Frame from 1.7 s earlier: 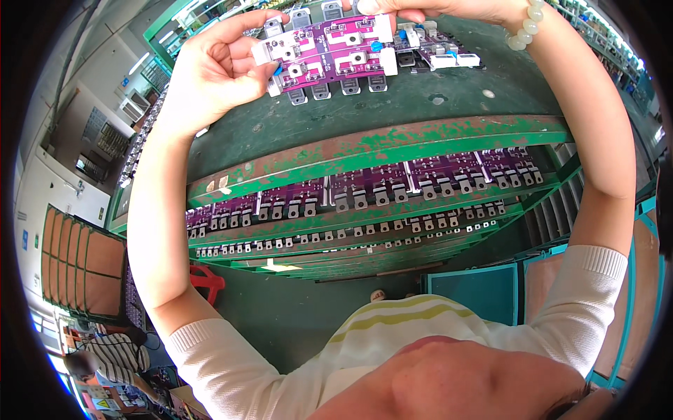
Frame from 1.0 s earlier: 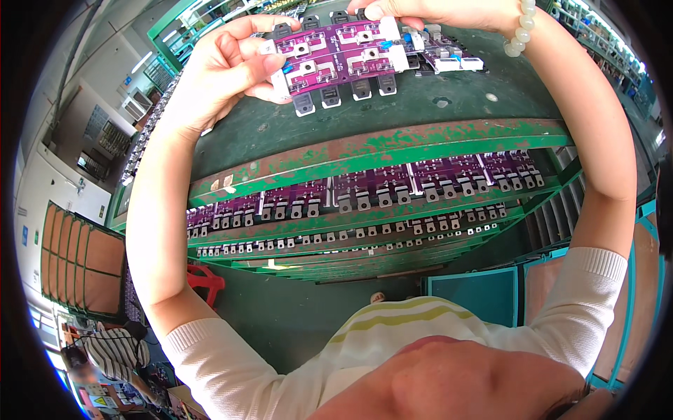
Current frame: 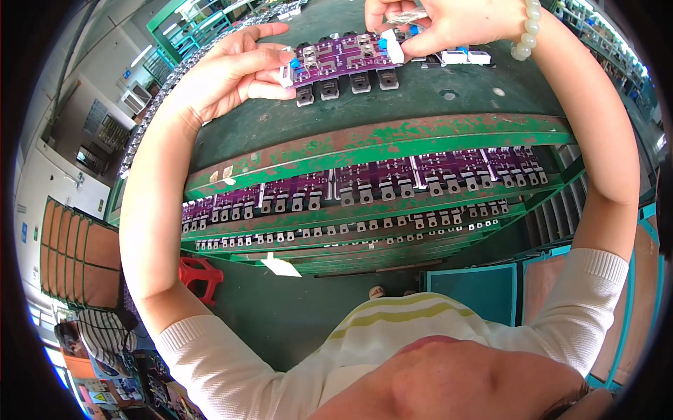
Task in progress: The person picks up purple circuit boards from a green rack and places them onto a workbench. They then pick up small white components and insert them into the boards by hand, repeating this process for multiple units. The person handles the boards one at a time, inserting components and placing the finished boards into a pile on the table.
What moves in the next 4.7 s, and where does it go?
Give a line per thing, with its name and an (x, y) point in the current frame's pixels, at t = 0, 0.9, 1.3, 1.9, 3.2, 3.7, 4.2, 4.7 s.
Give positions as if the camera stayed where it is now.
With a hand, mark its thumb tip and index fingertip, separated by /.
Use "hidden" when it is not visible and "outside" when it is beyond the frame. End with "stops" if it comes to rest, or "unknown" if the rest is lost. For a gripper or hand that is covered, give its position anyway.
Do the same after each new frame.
purple circuit board: (341, 59) (342, 56) (343, 56) (322, 25) (325, 56) (329, 61) stops
small blade with taped handle: (405, 17) (407, 16) (407, 15) hidden hidden (394, 2) (391, 6) (401, 5)
left hand: (282, 55)/(285, 29) (283, 56)/(291, 24) (283, 56)/(292, 24) (283, 37)/(304, 26) (281, 62)/(293, 58) (286, 63)/(304, 55) (282, 70)/(305, 53) (260, 84)/(298, 51)
right hand: (408, 51)/(382, 26) (400, 47)/(382, 28) (399, 45)/(380, 25) outside/(387, 9) (380, 30)/(390, 34) (381, 35)/(388, 44) (379, 37)/(386, 47) (387, 38)/(394, 46)

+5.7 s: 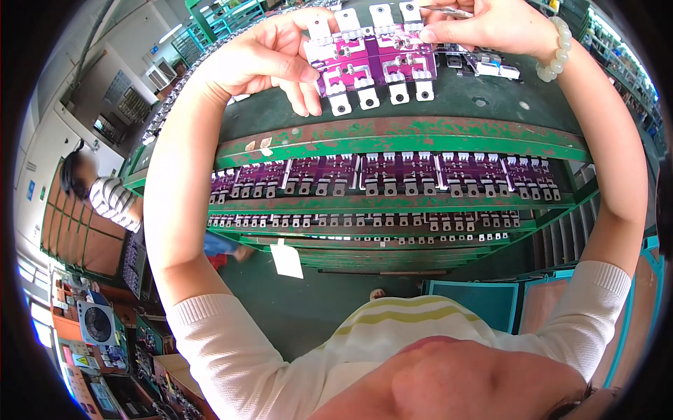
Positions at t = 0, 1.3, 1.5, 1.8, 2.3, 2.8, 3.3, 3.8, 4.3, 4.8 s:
purple circuit board: (374, 59) (352, 55) (353, 54) (352, 55) (371, 46) (368, 43) (365, 47) (362, 48) (358, 23) (355, 19)
small blade with taped handle: (450, 13) (441, 14) (443, 14) (442, 16) (450, 6) (451, 8) (448, 13) (444, 14) (447, 62) (450, 56)
left hand: (302, 77)/(342, 35) (303, 17)/(320, 19) (301, 16)/(319, 19) (302, 16)/(321, 23) (311, 23)/(341, 33) outside/(318, 16) (308, 13)/(328, 21) (312, 44)/(321, 26) (317, 87)/(342, 14) (319, 77)/(333, 5)
right hand: (426, 40)/(408, 33) (413, 35)/(402, 21) (411, 36)/(402, 23) (412, 37)/(401, 23) (424, 30)/(416, 20) (424, 33)/(411, 22) (425, 34)/(410, 22) (421, 44)/(407, 24) (444, 27)/(421, 8) (444, 27)/(422, 4)

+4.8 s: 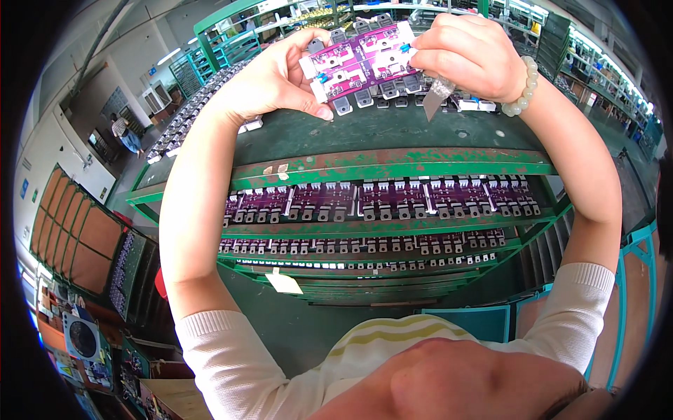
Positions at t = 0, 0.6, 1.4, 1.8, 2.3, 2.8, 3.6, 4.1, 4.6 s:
right hand: (433, 71)/(416, 53) (428, 68)/(421, 58) (424, 67)/(418, 59) (426, 69)/(420, 61) (429, 70)/(423, 61) (437, 76)/(421, 60) (439, 78)/(420, 62) (441, 76)/(421, 60) (429, 75)/(425, 64)

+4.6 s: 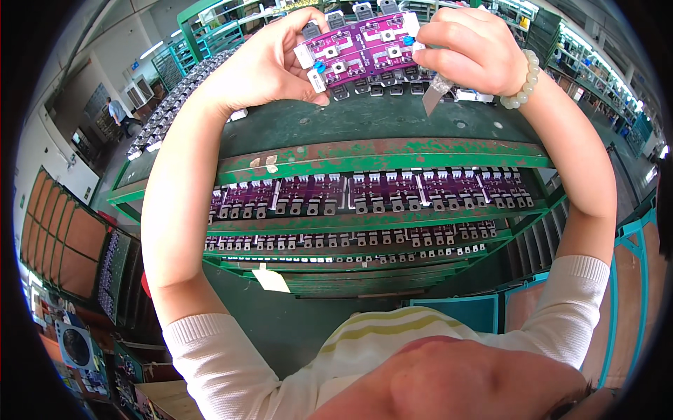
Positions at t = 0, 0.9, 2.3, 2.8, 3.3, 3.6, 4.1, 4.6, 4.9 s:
purple circuit board: (360, 50) (362, 40) (353, 75) stops
small blade with taped handle: (436, 91) (459, 21) (433, 43) hidden hidden hidden (422, 47) stops
left hand: (314, 98)/(331, 38) (312, 58)/(350, 24) (319, 49)/(331, 32) (319, 48)/(328, 31) (320, 40)/(327, 36) stops
right hand: (429, 63)/(426, 52) (411, 31)/(413, 12) (399, 73)/(399, 60) (398, 68)/(385, 53) (392, 66)/(377, 52) stops

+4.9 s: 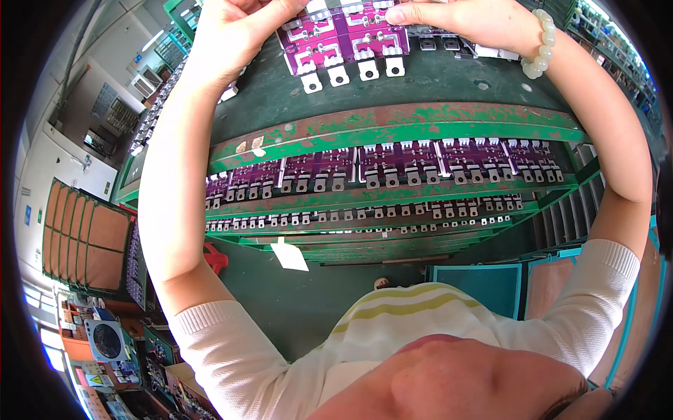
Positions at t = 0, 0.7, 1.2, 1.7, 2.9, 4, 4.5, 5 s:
purple circuit board: (343, 35) (342, 42) (346, 41) (346, 43) (316, 7) (319, 11) (320, 6) (322, 3)
left hand: outside outside (298, 96)/(291, 47) (306, 96)/(300, 52) (299, 136)/(293, 129) (302, 138)/(296, 126) (300, 139)/(295, 127) (300, 132)/(294, 129)
right hand: (392, 20)/(374, 6) (392, 26)/(379, 16) (404, 30)/(395, 21) (402, 30)/(386, 19) (333, 15)/outside (330, 25)/(320, 8) (326, 21)/(314, 8) (321, 3)/outside

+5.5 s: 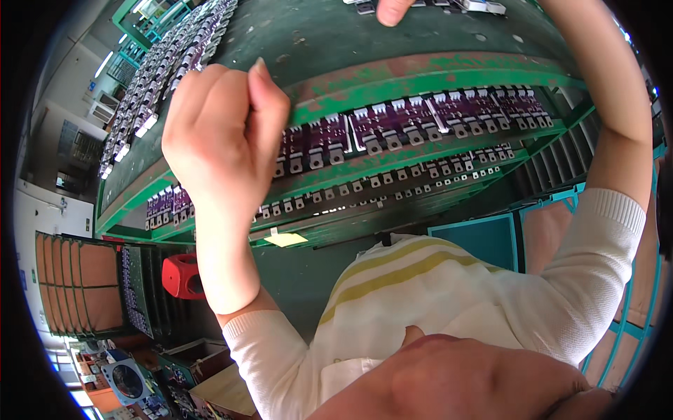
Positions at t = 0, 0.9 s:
purple circuit board: (405, 1) outside
left hand: (267, 66)/(249, 108) (223, 81)/(231, 103)
right hand: (383, 20)/outside (400, 11)/outside

